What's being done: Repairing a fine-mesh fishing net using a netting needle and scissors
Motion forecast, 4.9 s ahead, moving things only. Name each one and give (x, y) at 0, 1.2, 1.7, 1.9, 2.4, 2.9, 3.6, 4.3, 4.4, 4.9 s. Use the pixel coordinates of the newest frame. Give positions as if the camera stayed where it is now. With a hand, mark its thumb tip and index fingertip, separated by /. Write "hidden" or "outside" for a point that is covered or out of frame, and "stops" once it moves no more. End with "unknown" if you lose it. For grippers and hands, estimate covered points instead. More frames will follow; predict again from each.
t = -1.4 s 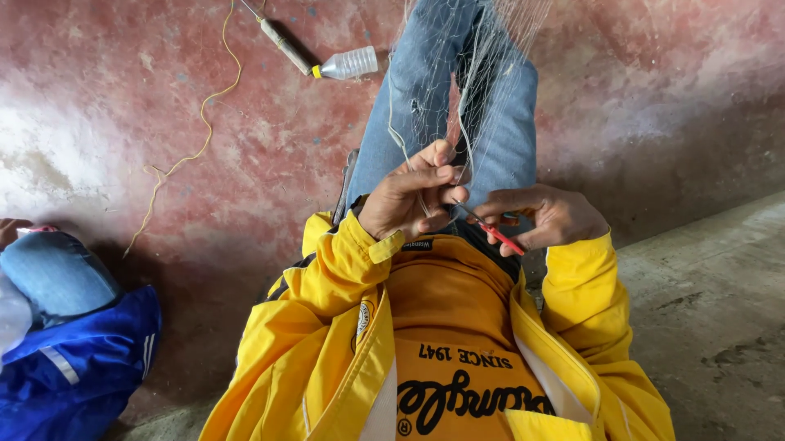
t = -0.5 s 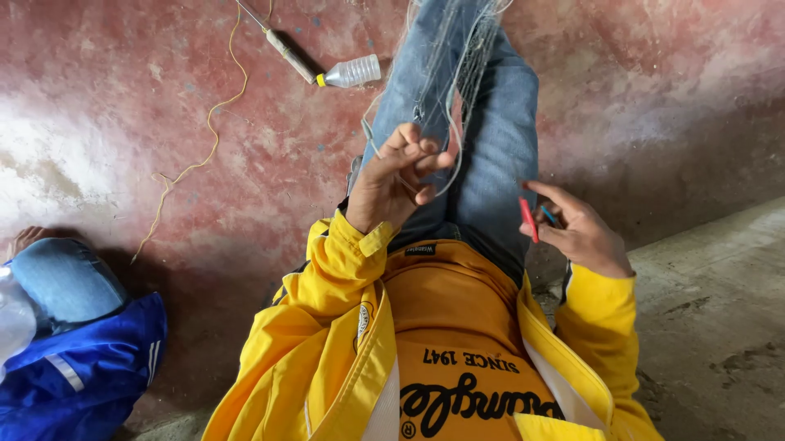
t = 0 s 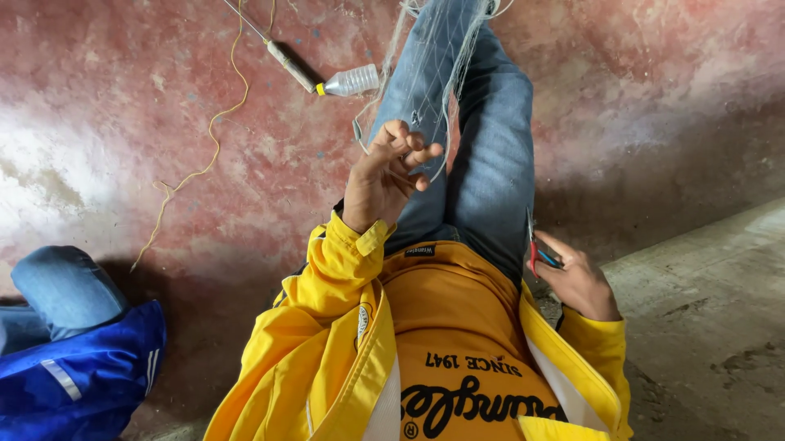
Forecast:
blue netting needle: (547, 258) (545, 235) (541, 239) (554, 226) (577, 217) (596, 207) (577, 204) (590, 199) (588, 196) (569, 188)
fine-mesh fishing net: (429, 86) (446, 89) (409, 64) (391, 55) (507, 77) (540, 103) (523, 98) (521, 102) (518, 101) (497, 91)
left hand: (405, 140)/(406, 138) (414, 159)/(419, 146) (411, 158)/(401, 153) (380, 158)/(370, 152) (475, 195)/(472, 184) (509, 208)/(511, 203) (484, 150)/(535, 148) (476, 161)/(489, 159) (472, 160)/(486, 159) (469, 166)/(483, 162)
right hand: (531, 265)/(531, 231) (518, 242)/(524, 214) (529, 242)/(529, 214) (536, 233)/(539, 206) (542, 208)/(538, 173) (568, 205)/(558, 200) (554, 207)/(546, 202) (566, 195)/(561, 190) (565, 193)/(562, 186) (576, 192)/(563, 170)

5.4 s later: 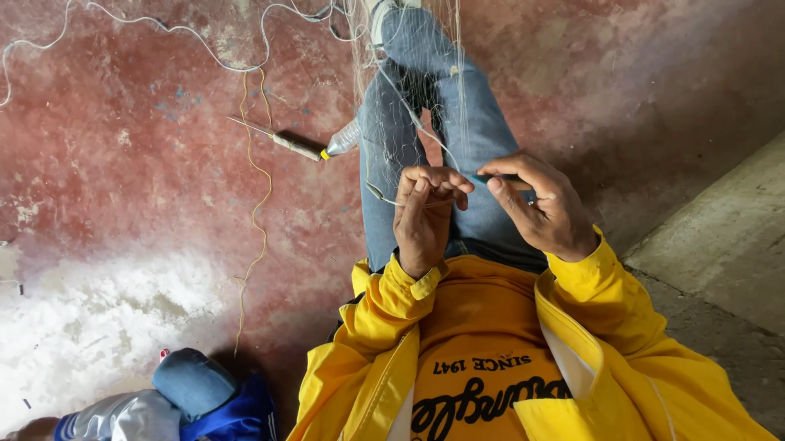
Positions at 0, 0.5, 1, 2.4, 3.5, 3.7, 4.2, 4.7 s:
blue netting needle: (500, 181) (496, 185) (486, 182) (612, 157) (512, 194) (495, 205) (549, 233) (568, 207)
left hand: (420, 180)/(431, 183) (437, 168)/(446, 151) (408, 172)/(413, 161) (424, 178)/(428, 174) (429, 182)/(430, 172) (422, 175)/(429, 168) (435, 178)/(425, 166) (422, 174)/(413, 166)
right hand: (489, 182)/(479, 161) (487, 186)/(479, 168) (480, 183)/(469, 168) (612, 169)/(611, 154) (480, 188)/(465, 184) (462, 189)/(443, 193) (492, 238)/(484, 230) (509, 203)/(501, 191)

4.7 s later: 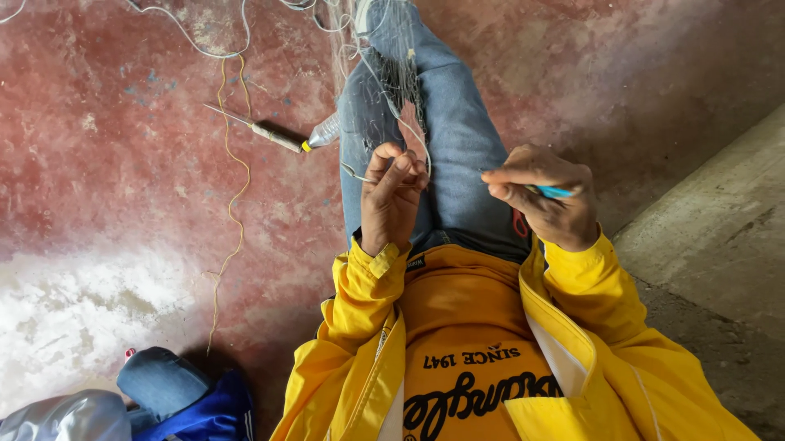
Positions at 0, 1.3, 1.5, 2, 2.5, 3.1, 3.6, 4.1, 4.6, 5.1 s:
blue netting needle: (548, 191) (491, 190) (495, 192) (551, 206) (560, 186) (568, 195) (524, 191) (485, 176) (491, 166) (482, 160)
fine-mesh fishing net: (386, 92) (382, 98) (384, 98) (380, 100) (378, 98) (376, 98) (369, 94) (368, 99) stops
right hand: (492, 188)/(485, 175) (446, 189)/(441, 177) (449, 193)/(443, 188) (532, 224)/(525, 220) (528, 188)/(538, 172) (561, 211)/(573, 190) (478, 193)/(495, 173) (455, 152)/(452, 146) (453, 164)/(449, 168) (446, 151)/(441, 151)

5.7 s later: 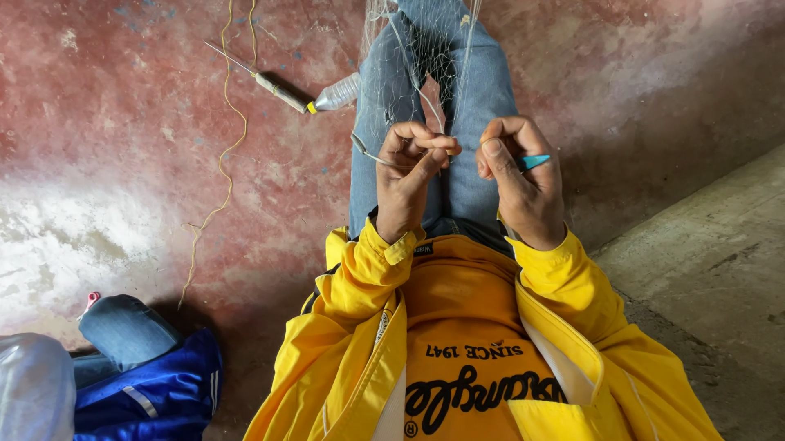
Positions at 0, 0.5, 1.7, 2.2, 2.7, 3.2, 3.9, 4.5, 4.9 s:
blue netting needle: (527, 163) (521, 165) (519, 163) (518, 160) (507, 167) (459, 331) (416, 381) (478, 165) (459, 178)
left hand: (445, 151)/(429, 135) (440, 149)/(425, 134) (454, 158)/(438, 136) (453, 157)/(438, 135) (439, 145)/(423, 132) (436, 142)/(420, 131) (445, 150)/(426, 129) (321, 183)/(406, 133) (315, 182)/(422, 139)
right hand: (490, 141)/(483, 140) (487, 145)/(481, 149) (492, 140)/(486, 141) (492, 137)/(486, 138) (467, 170)/(471, 138) (415, 346)/(396, 326) (392, 403)/(365, 392) (475, 171)/(468, 159) (467, 187)/(460, 181)

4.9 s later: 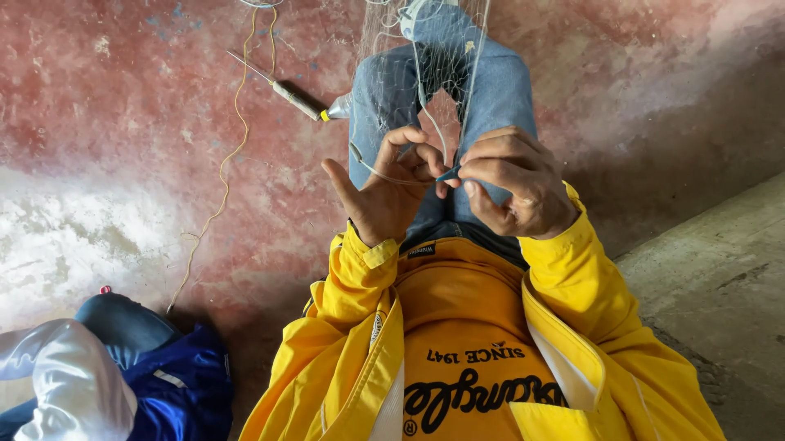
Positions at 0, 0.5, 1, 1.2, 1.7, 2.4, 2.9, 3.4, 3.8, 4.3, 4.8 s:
blue netting needle: (456, 172) (487, 227) (474, 223) (459, 232) (438, 315) (777, 210) (662, 371) (521, 210) (472, 153) (478, 153) (486, 148)
fine-mesh fishing net: (420, 86) (414, 75) (422, 74) (424, 69) (431, 60) (429, 63) (425, 66) (421, 66) (428, 74) stops
left hand: (321, 172)/(423, 136) (394, 204)/(424, 124) (451, 163)/(439, 120) (444, 160)/(441, 123) (446, 151)/(447, 111) (464, 156)/(458, 121) (459, 142)/(444, 117) (349, 140)/(436, 124) (339, 152)/(448, 132) (344, 143)/(450, 126) (344, 140)/(445, 124)
right hand: (464, 180)/(457, 175) (487, 244)/(460, 237) (460, 252)/(451, 213) (449, 254)/(444, 230) (431, 326)/(428, 319) (719, 266)/(676, 256) (634, 394)/(598, 382) (542, 135)/(529, 128) (483, 152)/(473, 151) (483, 153)/(482, 147) (485, 146)/(487, 144)

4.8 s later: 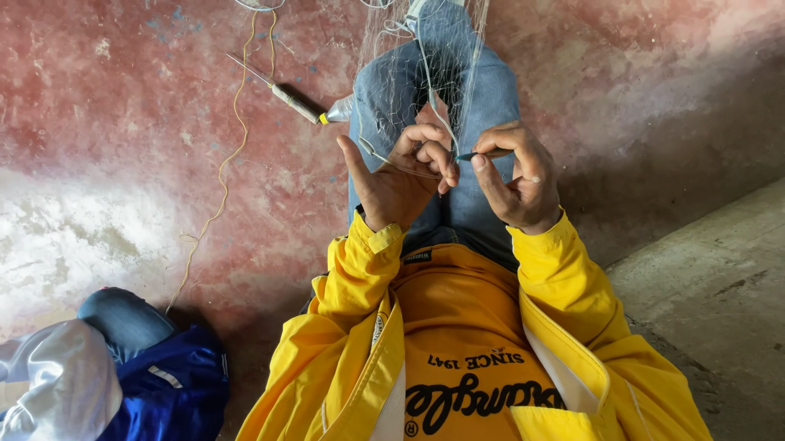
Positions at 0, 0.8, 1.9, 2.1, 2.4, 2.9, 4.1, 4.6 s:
blue netting needle: (481, 154) hidden (553, 197) (505, 197) (542, 246) (463, 389) (415, 379) hidden
left hand: (339, 146)/(441, 130) (342, 146)/(447, 129) (412, 156)/(451, 126) (423, 156)/(454, 129) (427, 142)/(454, 127) (437, 136)/(447, 129) (449, 177)/(443, 163) (408, 166)/(407, 161)
right hand: (480, 153)/(482, 150) (508, 231)/(501, 226) (566, 199)/(538, 195) (487, 206)/(489, 185) (509, 254)/(497, 247) (454, 394)/(437, 398) (413, 378)/(398, 381) (474, 262)/(435, 248)

